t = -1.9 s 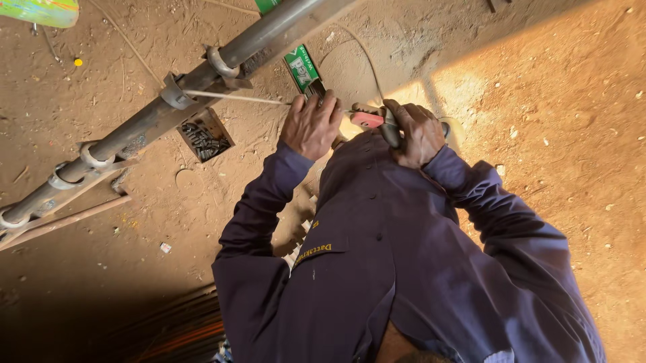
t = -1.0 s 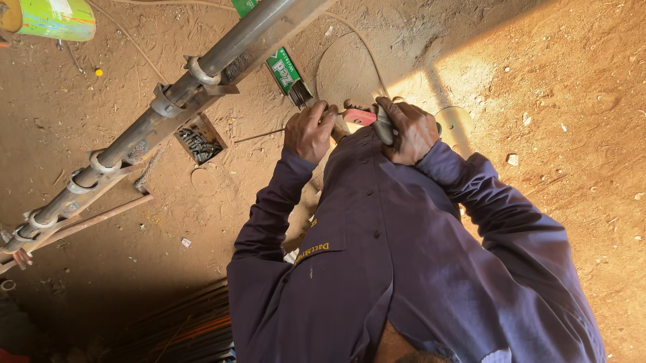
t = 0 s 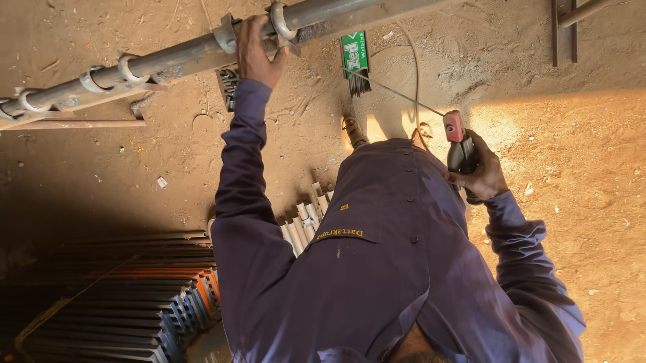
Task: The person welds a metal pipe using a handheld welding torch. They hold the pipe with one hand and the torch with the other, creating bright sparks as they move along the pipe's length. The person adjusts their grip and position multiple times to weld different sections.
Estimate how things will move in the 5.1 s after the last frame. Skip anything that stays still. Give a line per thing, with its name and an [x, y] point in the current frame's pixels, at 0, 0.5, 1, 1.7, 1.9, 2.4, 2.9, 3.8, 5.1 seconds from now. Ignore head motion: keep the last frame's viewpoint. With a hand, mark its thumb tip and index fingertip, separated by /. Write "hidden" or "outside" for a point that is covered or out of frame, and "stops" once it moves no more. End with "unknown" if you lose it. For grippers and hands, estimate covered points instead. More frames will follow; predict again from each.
red and black electrode holder: [458, 141] [451, 136] [421, 134] [409, 87] [414, 82] [427, 90] [452, 121] [445, 146] [482, 139]
thin welding rod: [394, 92] [390, 77] [377, 71] [368, 35] [364, 25] [377, 26] [404, 57] [398, 75] [434, 71]
long steel pipe with collars: [257, 28] [269, 20] [278, 29] [288, 18] [288, 15] [284, 10] [288, 13] [304, 27] [290, 10]
left hand: [287, 43]/[264, 12] [293, 27]/outside [302, 30]/outside [306, 24]/outside [305, 20]/outside [308, 16]/outside [311, 18]/outside [319, 27]/outside [328, 13]/outside
right hand: [445, 178]/[466, 130] [430, 174]/[464, 121] [398, 166]/[439, 118] [393, 128]/[430, 68] [396, 123]/[437, 63] [407, 132]/[448, 73] [427, 157]/[468, 112] [418, 174]/[460, 131] [456, 176]/[499, 123]

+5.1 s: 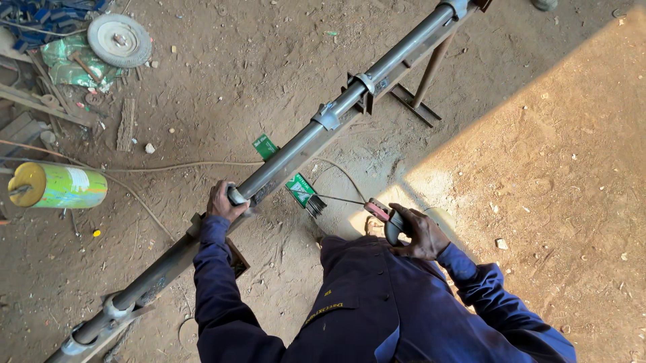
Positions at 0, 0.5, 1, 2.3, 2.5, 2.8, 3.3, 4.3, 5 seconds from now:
red and black electrode holder: [390, 219] [391, 221] [376, 238] [382, 226] [382, 226] [391, 228] [448, 218] [275, 109] [286, 109]
thin welding rod: [333, 198] [333, 192] [323, 204] [325, 197] [325, 197] [334, 200] [382, 170] [241, 83] [264, 79]
long steel pipe with collars: [224, 207] [225, 203] [232, 204] [231, 203] [231, 203] [234, 202] [240, 198] [236, 202] [250, 194]
left hand: [251, 200]/[235, 181] [252, 199]/[238, 180] [255, 199]/[242, 181] [254, 197]/[241, 178] [255, 197]/[241, 177] [256, 197]/[243, 176] [262, 196]/[250, 176] [249, 181]/[232, 172] [270, 180]/[253, 173]
right hand: [393, 251]/[392, 204] [389, 254]/[394, 207] [373, 271]/[381, 225] [379, 260]/[386, 213] [379, 260]/[386, 213] [389, 262]/[394, 214] [440, 255]/[452, 202] [274, 137]/[284, 91] [290, 137]/[296, 98]

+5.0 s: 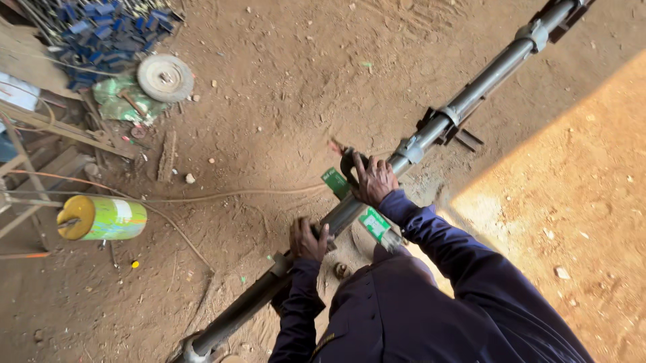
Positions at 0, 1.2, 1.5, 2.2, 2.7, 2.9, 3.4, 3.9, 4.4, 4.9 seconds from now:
red and black electrode holder: [346, 159] [349, 156] [350, 155] [351, 154] [351, 152] [350, 153] [351, 152] stops
thin welding rod: [327, 133] [333, 124] [333, 124] [332, 121] [332, 118] [332, 119] [331, 117] [332, 114] stops
left hand: [327, 225]/[309, 218] [331, 225]/[311, 214] [333, 224]/[311, 212] [333, 224]/[312, 212] [310, 209]/[288, 202] [315, 213]/[295, 205] [316, 211]/[296, 203] [310, 217]/[290, 208] stops
right hand: [350, 185]/[357, 150] [351, 182]/[358, 143] [351, 180]/[358, 142] [350, 181]/[358, 142] [350, 179]/[357, 141] [350, 179]/[357, 141] [351, 177]/[358, 139] stops

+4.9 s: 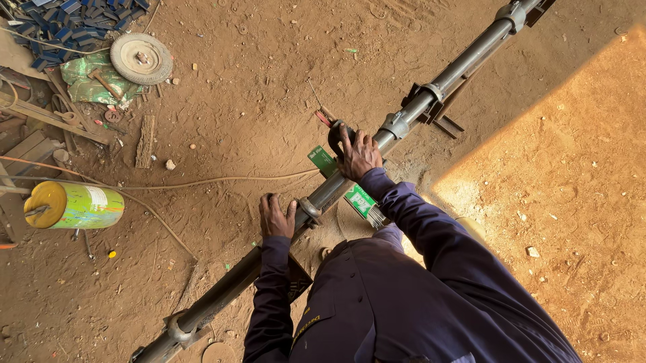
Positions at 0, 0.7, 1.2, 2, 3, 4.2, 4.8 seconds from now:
red and black electrode holder: [335, 130] [334, 130] [336, 126] [338, 127] [339, 125] [356, 129] [466, 175]
thin welding rod: [315, 94] [314, 96] [319, 90] [320, 89] [319, 86] [303, 84] [394, 123]
left hand: [295, 198]/[274, 190] [294, 200]/[275, 191] [295, 196]/[280, 190] [297, 200]/[278, 192] [302, 197]/[285, 190] [295, 188]/[272, 181] [290, 187]/[259, 175]
right hand: [334, 157]/[342, 118] [335, 158]/[342, 121] [340, 152]/[345, 116] [340, 152]/[347, 115] [341, 149]/[349, 112] [351, 163]/[366, 120] [468, 202]/[466, 163]

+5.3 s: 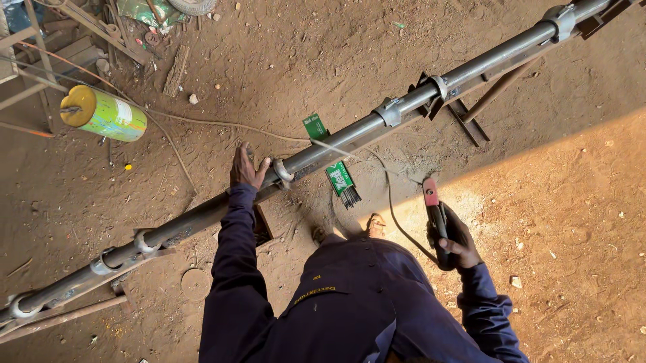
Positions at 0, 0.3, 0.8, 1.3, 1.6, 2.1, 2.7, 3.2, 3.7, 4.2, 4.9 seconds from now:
red and black electrode holder: [436, 214] [426, 225] [435, 251] [425, 232] [432, 224] [425, 225] [430, 236] [424, 236] [419, 236] [415, 234] [408, 220]
thin welding rod: [365, 161] [359, 178] [376, 204] [378, 197] [379, 184] [376, 185] [384, 196] [362, 191] [355, 190] [348, 188] [346, 178]
long steel pipe with collars: [264, 179] [265, 179] [264, 181] [270, 175] [267, 172] [265, 173] [267, 173] [267, 173] [268, 173] [268, 173] [266, 163]
left hand: [271, 156]/[246, 138] [263, 154]/[242, 140] [265, 159]/[253, 150] [296, 179]/[286, 150] [291, 174]/[285, 148] [288, 175]/[280, 149] [298, 170]/[286, 136] [293, 173]/[286, 142] [292, 174]/[285, 144] [293, 172]/[287, 143] [293, 163]/[285, 136]
right hand: [441, 243]/[436, 204] [432, 253]/[424, 217] [438, 277]/[435, 241] [426, 257]/[432, 224] [431, 246]/[437, 215] [423, 253]/[434, 221] [424, 267]/[437, 230] [420, 272]/[433, 228] [414, 273]/[430, 226] [410, 271]/[425, 225] [404, 252]/[420, 210]

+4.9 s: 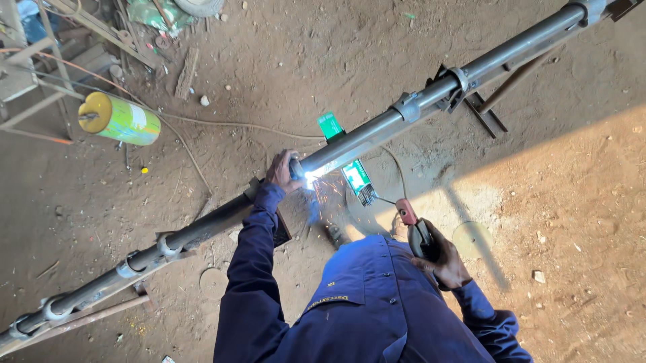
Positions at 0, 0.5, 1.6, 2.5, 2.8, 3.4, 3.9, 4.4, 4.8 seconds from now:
red and black electrode holder: [416, 230] [414, 230] [453, 230] [476, 163] [448, 97] [392, 46] [381, 56] [377, 56] [378, 61]
thin welding rod: [355, 191] [354, 192] [382, 183] [372, 122] [369, 80] [315, 94] [315, 108] [311, 108] [312, 114]
long steel pipe with collars: [281, 178] [278, 179] [274, 181] [273, 187] [270, 190] [267, 196] [262, 200] stops
left hand: [305, 177]/[297, 152] [303, 175]/[296, 152] [302, 181]/[293, 157] [299, 189]/[290, 161] [262, 198]/[249, 175] [243, 211]/[220, 196] [237, 216]/[221, 208] stops
right hand: [412, 261]/[427, 220] [411, 264]/[426, 222] [452, 266]/[462, 221] [484, 199]/[475, 157] [462, 144]/[450, 95] [413, 54]/[384, 44] [395, 54]/[375, 54] [391, 53]/[371, 57] [395, 58]/[374, 59]

